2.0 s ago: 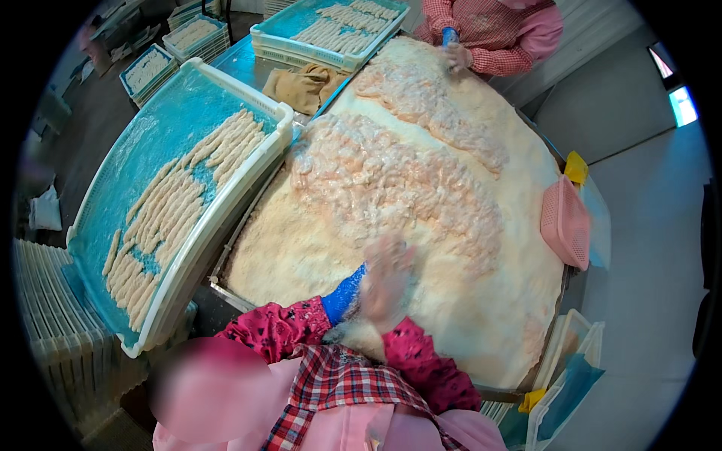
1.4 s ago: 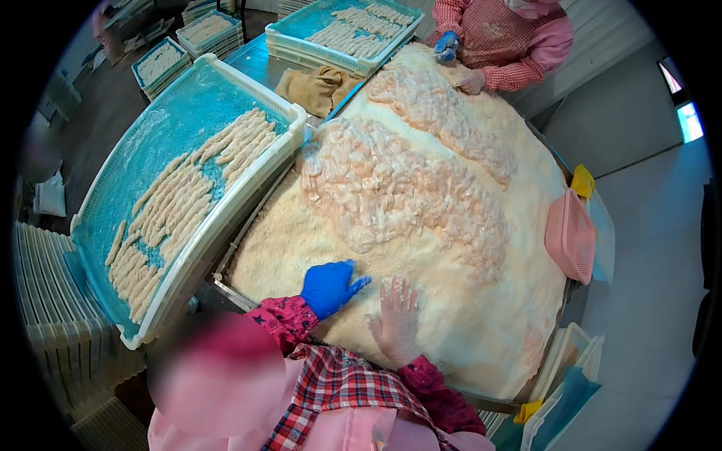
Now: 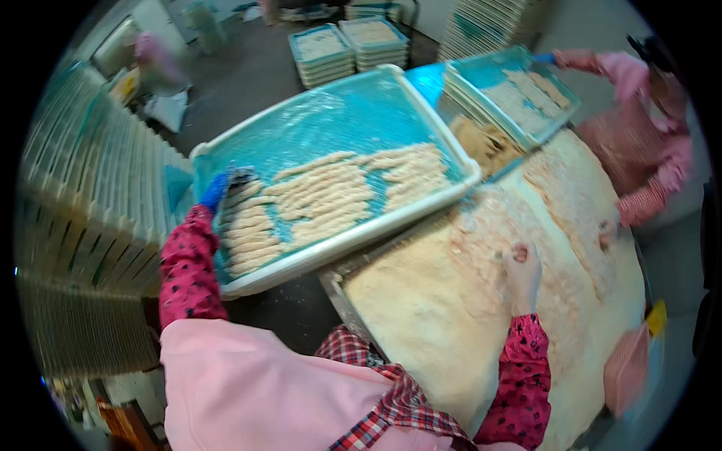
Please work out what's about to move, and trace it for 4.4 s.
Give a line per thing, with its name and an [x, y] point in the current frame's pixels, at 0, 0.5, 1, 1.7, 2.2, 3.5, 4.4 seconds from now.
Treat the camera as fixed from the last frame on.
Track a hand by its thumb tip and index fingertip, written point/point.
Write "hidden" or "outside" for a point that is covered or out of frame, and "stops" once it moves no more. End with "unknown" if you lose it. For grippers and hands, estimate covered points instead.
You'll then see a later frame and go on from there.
breaded chicken strip: [520, 253] [454, 340] [455, 344] [442, 313] [456, 335] [461, 338] [458, 345]
left hand: [232, 166]/[246, 169] [423, 340]/[431, 305] [444, 349]/[457, 342] [438, 318]/[438, 304] [441, 351]/[462, 326] [446, 340]/[455, 334] [459, 326]/[472, 329]
right hand: [507, 258]/[512, 249] [473, 364]/[489, 348] [490, 304]/[497, 296] [484, 343]/[491, 330] [486, 383]/[502, 365] [485, 361]/[491, 350] [476, 356]/[495, 334]

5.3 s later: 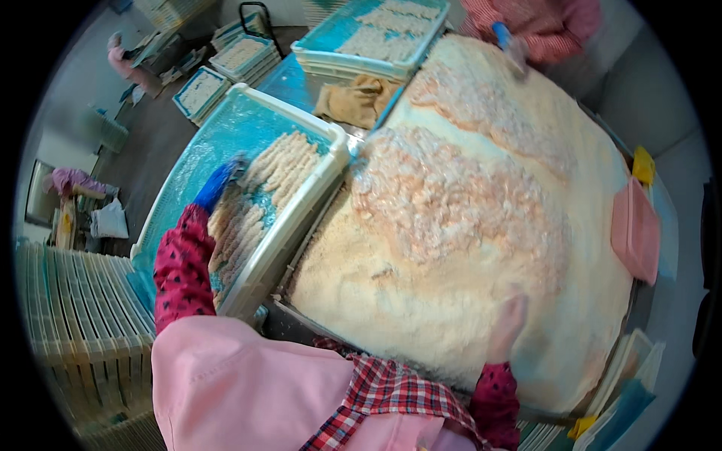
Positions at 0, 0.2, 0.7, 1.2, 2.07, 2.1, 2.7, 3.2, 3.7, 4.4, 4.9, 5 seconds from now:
breaded chicken strip: hidden hidden [467, 294] [437, 286] [331, 288] [335, 287] [373, 284] [420, 298] [435, 292] [451, 299] [453, 291] [446, 300]
left hand: [232, 163]/[240, 154] [241, 170]/[248, 155] [450, 309]/[462, 288] [428, 273]/[455, 272] [319, 277]/[330, 263] [321, 277]/[331, 263] [356, 270]/[383, 264] [400, 277]/[429, 267] [430, 295]/[434, 264] [444, 303]/[453, 283] [437, 347]/[457, 278] [439, 320]/[448, 263]
right hand: [487, 301]/[489, 289] [473, 299]/[474, 285] [476, 312]/[482, 293] [447, 309]/[454, 286] [404, 284]/[404, 270] [417, 284]/[419, 271] [440, 312]/[437, 301] [447, 301]/[443, 286] [429, 335]/[451, 280] [471, 336]/[498, 283] [426, 360]/[458, 297] [429, 341]/[459, 283]

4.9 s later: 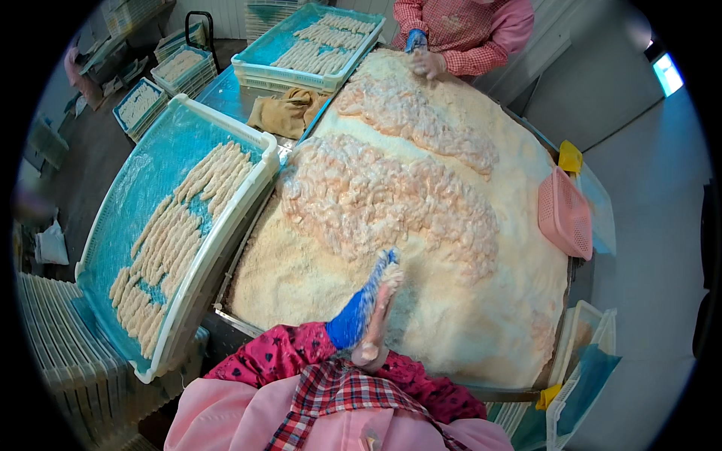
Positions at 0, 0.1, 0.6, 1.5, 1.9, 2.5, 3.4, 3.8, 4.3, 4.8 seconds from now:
breaded chicken strip: [385, 282] [380, 291] [198, 166] [194, 164] [194, 164] [194, 164] hidden hidden hidden hidden
breaded chicken strip: hidden hidden [419, 191] [410, 238] [405, 302] [393, 287] [169, 147] [186, 161] stops
breaded chicken strip: hidden hidden hidden hidden hidden hidden [407, 191] [392, 256] [382, 263] [367, 269]
left hand: [378, 331]/[386, 266] [376, 307]/[377, 255] [189, 138]/[206, 136] [249, 239]/[261, 224] [389, 315]/[390, 289] [394, 300]/[400, 290] [165, 149]/[173, 148] [229, 181]/[234, 160] [338, 295]/[335, 274] [347, 284]/[350, 270]
right hand: [371, 348]/[390, 285] [369, 330]/[389, 272] [418, 198]/[422, 183] [414, 254]/[413, 245] [418, 305]/[428, 288] [429, 298]/[441, 279] [404, 196]/[408, 187] [404, 293]/[408, 280] [371, 294]/[375, 283] [363, 293]/[368, 282]

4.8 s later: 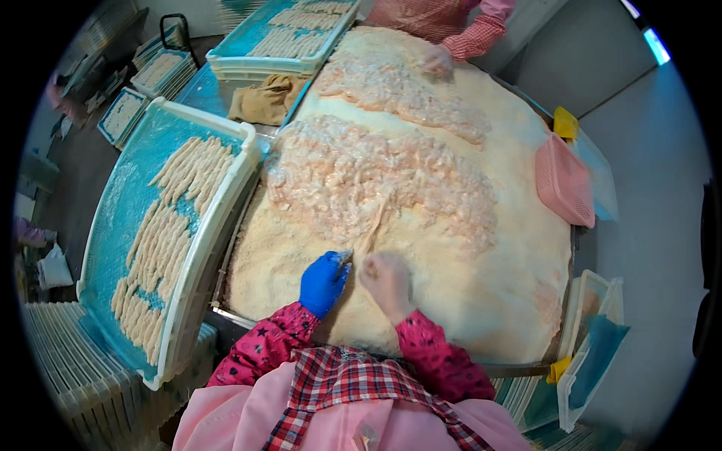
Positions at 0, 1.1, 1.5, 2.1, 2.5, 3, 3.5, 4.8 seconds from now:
breaded chicken strip: [363, 250] [374, 289] [337, 274] [140, 221] [135, 238] hidden hidden hidden
breaded chicken strip: hidden hidden hidden hidden [501, 198] [404, 281] [371, 287] [339, 262]
left hand: [344, 268]/[346, 253] [370, 277]/[380, 262] [325, 249]/[347, 245] [128, 205]/[138, 198] [119, 225]/[130, 220] [349, 296]/[355, 256] [367, 304]/[381, 282] [332, 281]/[337, 269]
right hand: [361, 275]/[365, 264] [368, 273]/[383, 238] [452, 206]/[459, 193] [459, 194]/[459, 190] [484, 199]/[486, 189] [418, 279]/[420, 262] [475, 216]/[476, 207] [347, 249]/[350, 243]

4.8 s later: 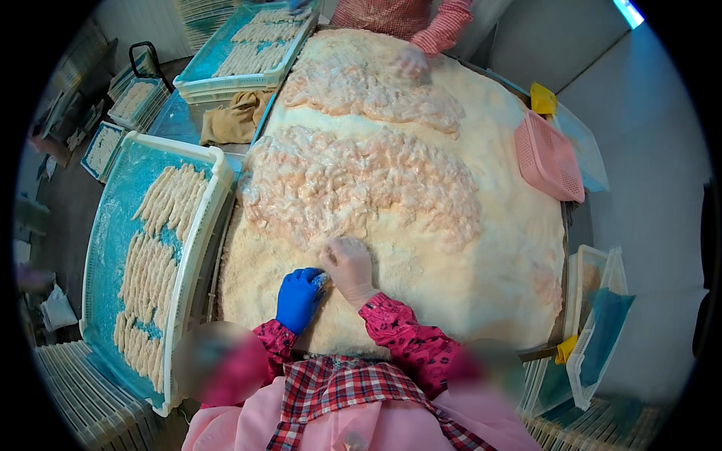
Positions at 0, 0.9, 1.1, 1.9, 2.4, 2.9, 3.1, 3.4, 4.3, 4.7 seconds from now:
breaded chicken strip: [326, 271] [317, 264] [323, 286] [339, 278] [341, 288] [345, 282] [347, 278] [309, 255] hidden hidden
left hand: [322, 290]/[325, 277] [316, 269]/[321, 257] [315, 269]/[330, 262] [319, 255]/[349, 242] [322, 274]/[328, 252] [352, 293]/[351, 264] [336, 281]/[345, 241] [288, 231]/[309, 223] [298, 290]/[302, 246] [366, 292]/[381, 280]
right hand: [332, 257]/[334, 250] [378, 286]/[371, 268] [368, 288]/[361, 276] [356, 303]/[348, 277] [356, 305]/[349, 256] [350, 295]/[359, 248] [341, 292]/[355, 235] [423, 176]/[432, 161] [404, 283]/[404, 262] [454, 209]/[456, 198]

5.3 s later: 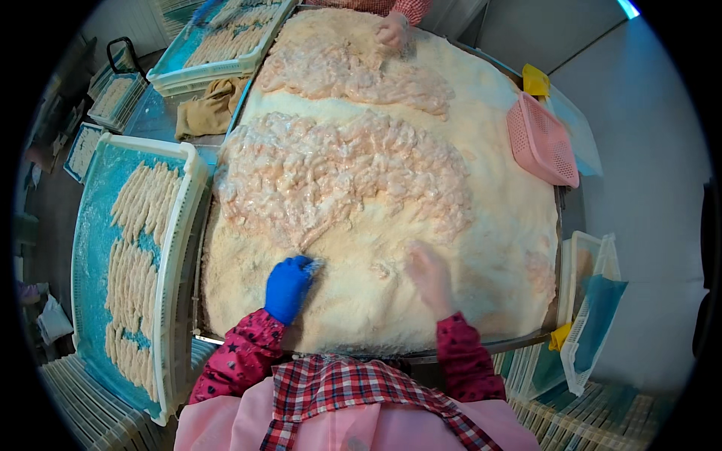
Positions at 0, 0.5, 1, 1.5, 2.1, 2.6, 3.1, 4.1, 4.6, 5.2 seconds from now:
breaded chicken strip: [316, 265] [344, 268] [349, 285] [331, 256] [324, 264] [324, 270] [314, 267] [351, 261] [343, 259] hidden
left hand: [310, 276]/[315, 264] [320, 257]/[340, 247] [326, 275]/[332, 241] [316, 246]/[346, 244] [322, 283]/[330, 260] [326, 276]/[336, 264] [309, 265]/[325, 256] [347, 267]/[355, 233] [351, 286]/[334, 238] [337, 271]/[345, 244]
right hand: [400, 271]/[402, 254] [361, 287]/[358, 268] [329, 299]/[323, 259] [419, 204]/[433, 188] [407, 275]/[407, 251] [397, 258]/[394, 240] [391, 265]/[387, 253] [347, 294]/[351, 243] [345, 301]/[358, 245] [323, 312]/[335, 256]

